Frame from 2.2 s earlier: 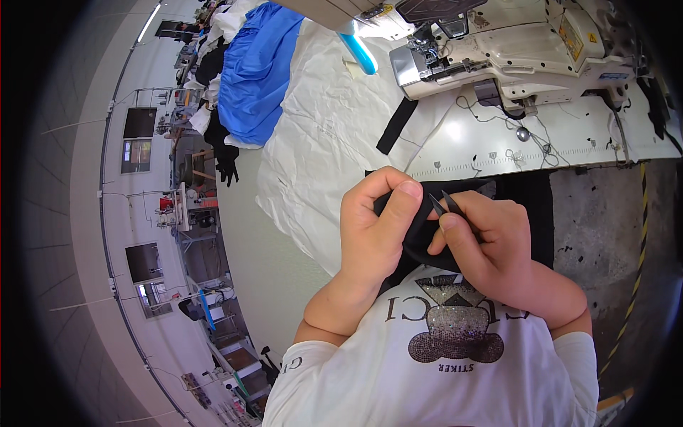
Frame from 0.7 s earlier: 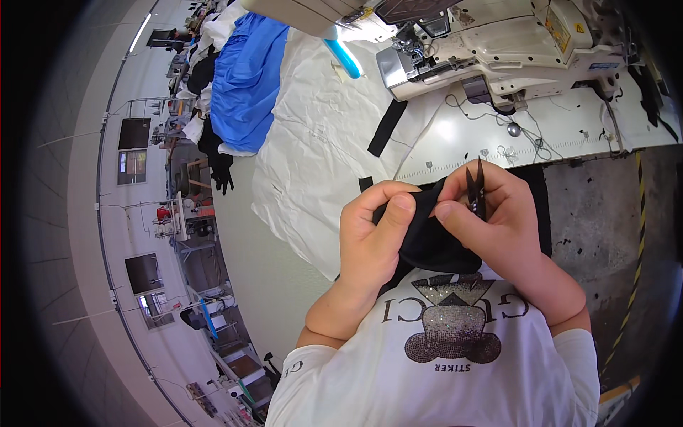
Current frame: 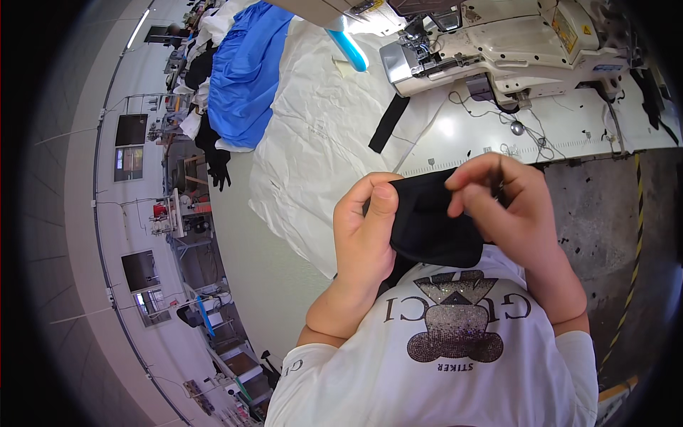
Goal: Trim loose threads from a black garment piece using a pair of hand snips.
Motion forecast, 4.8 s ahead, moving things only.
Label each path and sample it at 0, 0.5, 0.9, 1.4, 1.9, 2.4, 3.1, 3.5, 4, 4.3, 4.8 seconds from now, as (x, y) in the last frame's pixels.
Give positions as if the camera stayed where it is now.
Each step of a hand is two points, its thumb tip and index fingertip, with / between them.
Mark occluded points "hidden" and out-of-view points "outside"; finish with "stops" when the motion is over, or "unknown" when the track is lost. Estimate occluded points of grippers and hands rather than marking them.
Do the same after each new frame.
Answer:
black garment piece: (431, 220) (430, 223) (427, 218) (427, 229) (429, 220) (422, 232) (427, 223) (421, 231) (424, 227) (429, 235) (430, 239)
black thread snips: (497, 192) (480, 192) (534, 143) (480, 191) (502, 174) (473, 210) (493, 179) (461, 206) (490, 162) (475, 176) (465, 170)
left hand: (385, 182)/(408, 189) (389, 195)/(406, 199) (376, 188)/(403, 190) (396, 200)/(414, 198) (379, 188)/(400, 192) (405, 203)/(410, 200) (377, 190)/(401, 191) (399, 198)/(409, 195) (384, 189)/(404, 193) (410, 218)/(417, 197) (417, 214)/(415, 200)
right hand: (468, 187)/(464, 188) (460, 171)/(469, 164) (510, 136)/(509, 126) (444, 205)/(450, 200) (471, 172)/(477, 174) (437, 208)/(448, 200) (454, 178)/(460, 173) (431, 201)/(440, 197) (452, 166)/(458, 159) (440, 187)/(444, 199) (435, 177)/(439, 191)

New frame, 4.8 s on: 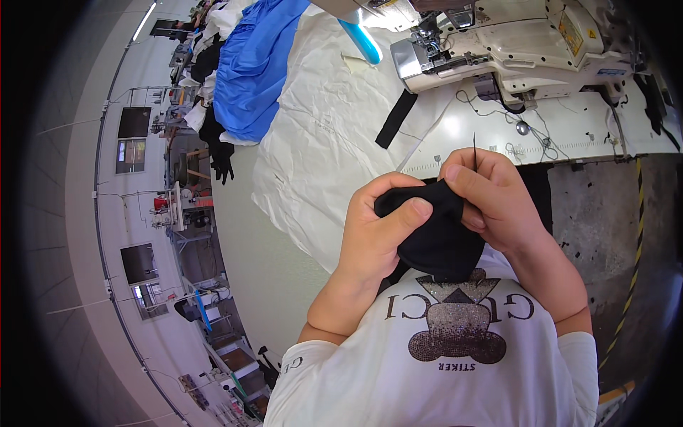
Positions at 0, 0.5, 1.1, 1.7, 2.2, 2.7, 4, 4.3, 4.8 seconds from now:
black garment piece: (439, 231) (435, 230) (407, 215) (405, 214) (405, 211) (404, 209) (413, 222) (431, 226) (426, 222)
black thread snips: (475, 163) (474, 174) (448, 216) (441, 219) (440, 217) (437, 214) (444, 206) (495, 202) (482, 190)
left hand: (427, 205)/(424, 192) (405, 208)/(411, 193) (422, 206)/(417, 199) (424, 208)/(413, 203) (417, 205)/(414, 201) (415, 203)/(412, 199) (422, 203)/(422, 195) (422, 207)/(422, 199) (413, 200)/(418, 185)
right hand: (445, 169)/(448, 184) (439, 184)/(443, 181) (452, 215)/(433, 238) (443, 222)/(431, 248) (445, 220)/(427, 244) (436, 222)/(427, 245) (441, 209)/(434, 234) (510, 154)/(488, 184) (480, 168)/(458, 190)

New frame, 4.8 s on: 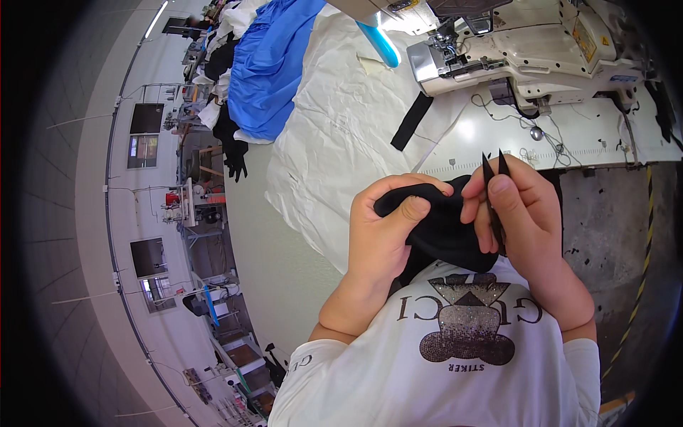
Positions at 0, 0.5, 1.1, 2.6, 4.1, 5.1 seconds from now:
black garment piece: (441, 224) (426, 217) (423, 218) (425, 219) (450, 217) (448, 214)
black thread snips: (496, 194) (460, 220) (457, 217) (459, 215) (523, 158) (520, 154)
left hand: (428, 202)/(434, 188) (424, 203)/(436, 190) (425, 203)/(436, 190) (430, 203)/(443, 191) (422, 193)/(424, 181) (416, 192)/(423, 183)
right hand: (495, 172)/(473, 193) (462, 224)/(440, 240) (460, 223)/(436, 235) (458, 222)/(438, 238) (494, 161)/(496, 163) (492, 147)/(503, 148)

